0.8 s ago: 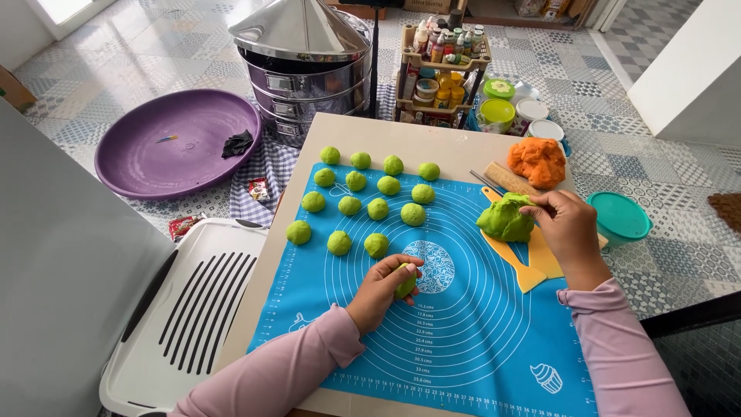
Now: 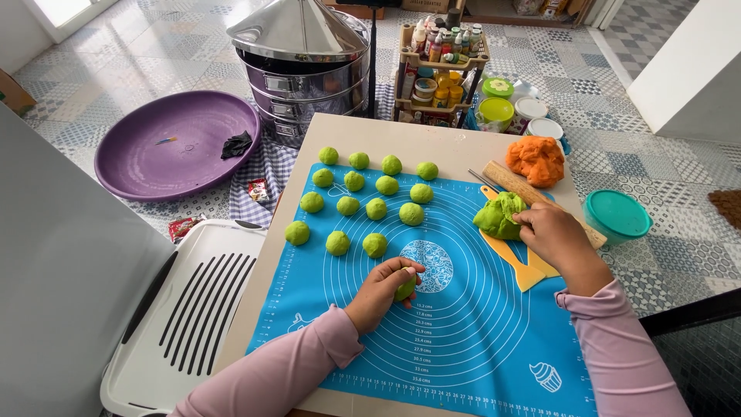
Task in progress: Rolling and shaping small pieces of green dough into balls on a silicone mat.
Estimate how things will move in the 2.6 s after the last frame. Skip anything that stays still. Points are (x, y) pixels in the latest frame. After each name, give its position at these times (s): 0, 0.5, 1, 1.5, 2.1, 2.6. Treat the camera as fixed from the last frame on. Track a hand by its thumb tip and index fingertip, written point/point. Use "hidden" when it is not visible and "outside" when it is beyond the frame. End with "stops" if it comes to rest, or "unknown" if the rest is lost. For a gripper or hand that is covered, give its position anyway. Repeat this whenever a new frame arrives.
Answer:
small green dough ball: (405, 286) (405, 287) (389, 297) (410, 266) (398, 278) (393, 303)
left hand: (411, 269)/(425, 269) (409, 279)/(425, 270) (396, 271)/(396, 292) (404, 276)/(414, 241) (393, 251)/(414, 267) (391, 251)/(404, 301)
right hand: (525, 225)/(515, 222) (525, 243)/(512, 206) (483, 242)/(483, 242) (439, 256)/(438, 246) (473, 220)/(477, 217) (502, 201)/(505, 204)

